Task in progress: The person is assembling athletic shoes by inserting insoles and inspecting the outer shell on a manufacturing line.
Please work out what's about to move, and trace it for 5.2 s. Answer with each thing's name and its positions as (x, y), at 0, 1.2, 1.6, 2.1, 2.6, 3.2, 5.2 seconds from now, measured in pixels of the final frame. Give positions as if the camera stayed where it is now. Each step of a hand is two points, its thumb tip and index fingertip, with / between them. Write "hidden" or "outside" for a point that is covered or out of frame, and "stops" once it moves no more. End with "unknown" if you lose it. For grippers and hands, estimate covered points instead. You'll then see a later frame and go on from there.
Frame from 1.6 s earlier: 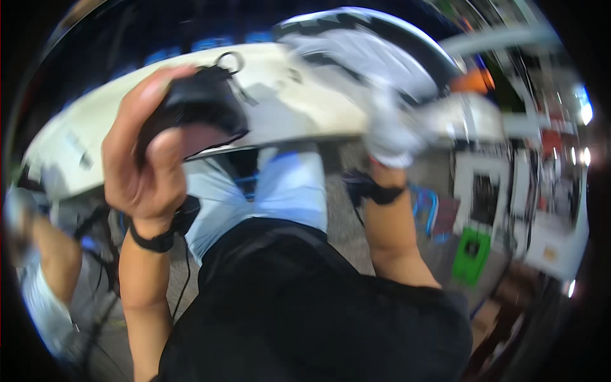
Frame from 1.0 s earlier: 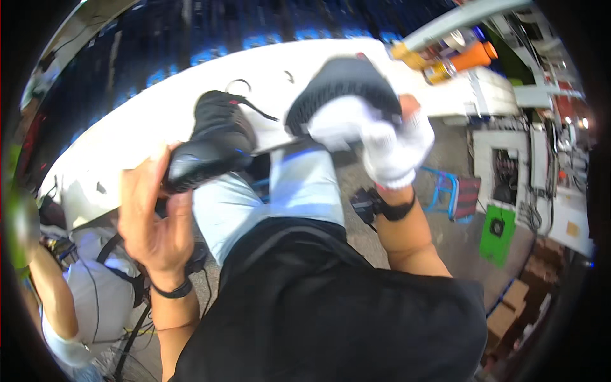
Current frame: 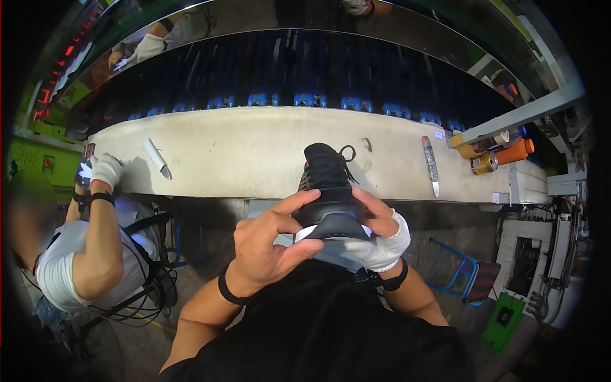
black shoe upper with red trim: (327, 181) (275, 184) (261, 196) (323, 198) (359, 192) (344, 194) (358, 156)
white and black shoe sole: (332, 229) (270, 216) (264, 221) (329, 244) (363, 230) (350, 239) (391, 157)
left hand: (327, 244)/(295, 229) (256, 223)/(245, 186) (242, 240)/(224, 201) (307, 258)/(314, 206) (353, 235)/(337, 219) (355, 242)/(333, 214) (344, 175)/(346, 128)
right hand: (336, 246)/(351, 223) (310, 223)/(317, 208) (291, 220)/(307, 205) (340, 216)/(348, 187) (371, 258)/(405, 193) (347, 256)/(377, 222) (414, 151)/(389, 102)

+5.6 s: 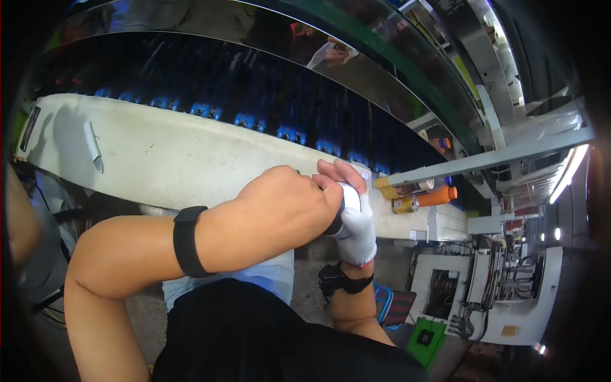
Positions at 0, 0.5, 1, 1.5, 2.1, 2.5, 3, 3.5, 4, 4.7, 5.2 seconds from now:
black shoe upper with red trim: (330, 218) (277, 202) (222, 196) (224, 207) (214, 217) (273, 200) (311, 213) (506, 175) hidden hidden hidden
white and black shoe sole: (350, 201) (278, 244) (207, 233) (217, 250) (211, 254) (264, 243) (301, 243) (445, 218) outside hidden hidden
left hand: (305, 215)/(313, 189) (261, 282)/(298, 201) (200, 249)/(216, 178) (206, 253)/(222, 211) (205, 266)/(213, 217) (239, 269)/(180, 152) (212, 176)/(208, 153) (215, 177)/(211, 156) (207, 177)/(204, 156) (157, 122)/(161, 106) outside/(95, 1)
right hand: (340, 198)/(336, 160) (266, 231)/(294, 208) (218, 234)/(239, 231) (222, 249)/(248, 196) (237, 206)/(239, 190) (275, 262)/(301, 190) (315, 257)/(346, 193) (477, 244)/(524, 159) (467, 28)/(469, 36) (329, 17)/(348, 28) (324, 9)/(344, 18)

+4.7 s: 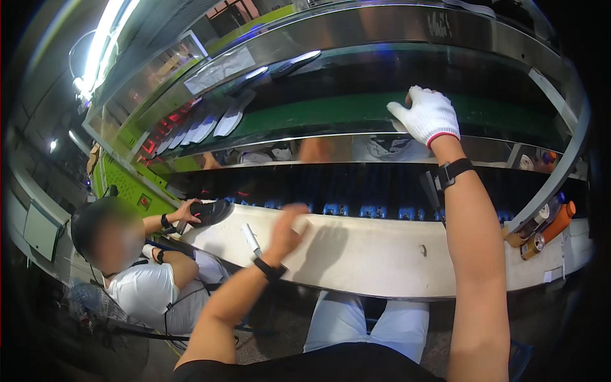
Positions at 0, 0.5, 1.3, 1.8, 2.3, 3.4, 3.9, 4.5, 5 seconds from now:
black shoe upper with red trim: hidden hidden hidden hidden (344, 240) (385, 268) (382, 273) stops
white and black shoe sole: (232, 117) (232, 116) (372, 108) (379, 109) (376, 109) (458, 206) (391, 313) (382, 306) (379, 310)
left hand: (305, 224)/(306, 212) (217, 136)/(217, 136) (297, 201)/(299, 186) (272, 192)/(266, 179) (326, 234)/(340, 216) (385, 288)/(389, 257) (366, 304)/(356, 295) (373, 314)/(356, 301) (370, 311)/(350, 304)
right hand: (394, 108)/(415, 106) (384, 106)/(406, 99) (393, 136)/(398, 101) (382, 143)/(400, 111) (380, 141)/(393, 113) (459, 236)/(479, 225) (407, 320)/(411, 304) (386, 320)/(405, 305) (384, 317)/(406, 312)

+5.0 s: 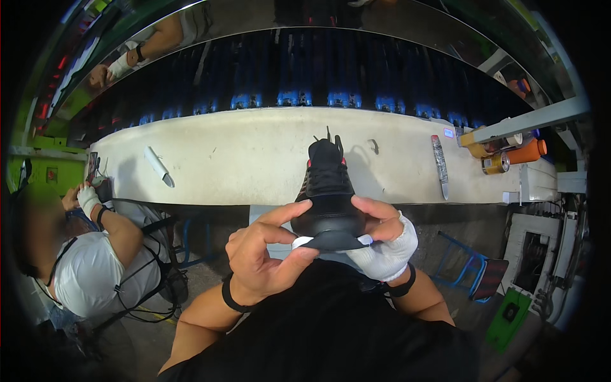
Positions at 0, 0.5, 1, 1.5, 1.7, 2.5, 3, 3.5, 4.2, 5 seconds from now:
black shoe upper with red trim: (327, 189) (297, 194) (273, 193) (265, 203) (265, 202) (355, 204) (351, 202) (348, 206) (279, 171) (343, 173)
white and black shoe sole: (331, 242) (290, 243) (275, 223) (271, 221) (272, 222) (363, 240) (362, 245) (354, 236) (317, 159) (380, 163)
left hand: (319, 245)/(290, 238) (299, 255)/(267, 176) (249, 246)/(240, 191) (252, 245)/(230, 205) (253, 247)/(228, 202) (361, 241)/(333, 225) (366, 254)/(332, 226) (294, 195)/(300, 172) (283, 198)/(276, 129) (327, 185)/(330, 131)
right hand: (337, 243)/(365, 236) (294, 253)/(322, 236) (312, 225)/(327, 210) (290, 221)/(306, 212) (294, 222)/(311, 214) (355, 269)/(397, 213) (357, 260)/(398, 231) (419, 244)/(422, 210) (294, 172)/(300, 94) (406, 156)/(371, 95)

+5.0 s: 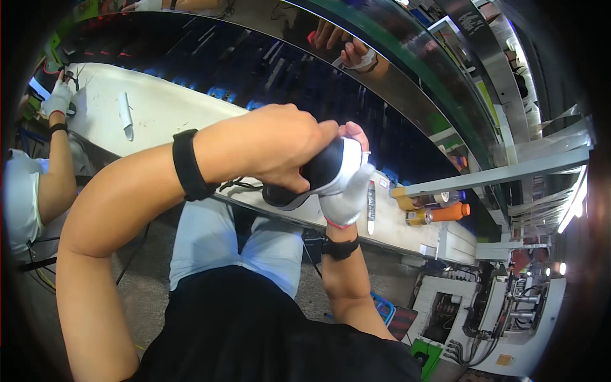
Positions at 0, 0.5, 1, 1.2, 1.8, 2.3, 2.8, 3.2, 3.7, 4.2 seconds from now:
black shoe upper with red trim: (313, 172) (337, 197) (280, 189) (258, 184) (236, 182) (252, 189) (329, 198) (327, 195) (535, 213) outside
white and black shoe sole: (344, 172) (357, 196) (263, 228) (235, 220) (222, 218) (238, 228) (311, 233) (317, 224) (498, 197) outside
left hand: (296, 179)/(315, 138) (307, 206)/(338, 169) (279, 256)/(298, 176) (239, 241)/(257, 167) (213, 226)/(231, 173) (238, 236)/(253, 167) (247, 158)/(247, 143) (247, 176)/(250, 160) (245, 174)/(249, 158) (242, 172)/(244, 158)
right hand: (369, 167)/(350, 126) (362, 183)/(356, 164) (266, 217)/(290, 199) (251, 214)/(267, 204) (234, 225)/(262, 169) (285, 183)/(280, 168) (320, 265)/(363, 206) (346, 241)/(373, 194) (545, 280)/(563, 234) (512, 29)/(505, 33)

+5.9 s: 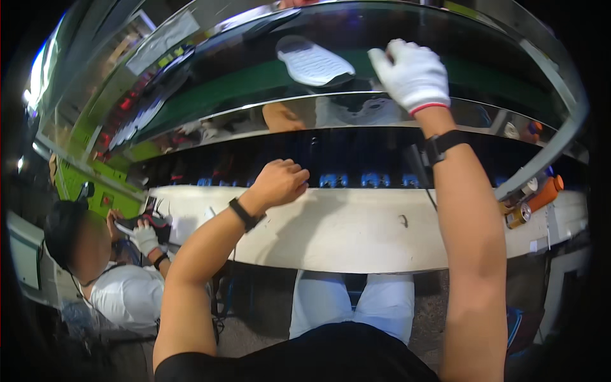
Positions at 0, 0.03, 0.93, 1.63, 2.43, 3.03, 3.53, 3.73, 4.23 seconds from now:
black shoe upper with red trim: hidden hidden (292, 172) (324, 232) (358, 256) (365, 256) (360, 258) (351, 258) (327, 260)
white and black shoe sole: (315, 63) (315, 63) (315, 63) (323, 63) (421, 268) (369, 291) (360, 295) (345, 288) (322, 285)
left hand: (300, 186)/(300, 179) (292, 181)/(292, 174) (266, 179)/(263, 158) (327, 270)/(341, 261) (345, 282)/(352, 260) (360, 304)/(338, 289) (349, 298)/(326, 292) (332, 297)/(312, 278) (317, 302)/(308, 258)
right hand: (375, 51)/(394, 58) (376, 51)/(395, 59) (378, 51)/(389, 57) (373, 81)/(363, 72) (447, 277)/(435, 251) (371, 303)/(386, 284) (360, 294)/(379, 283) (349, 291)/(372, 286) (355, 290)/(364, 276)

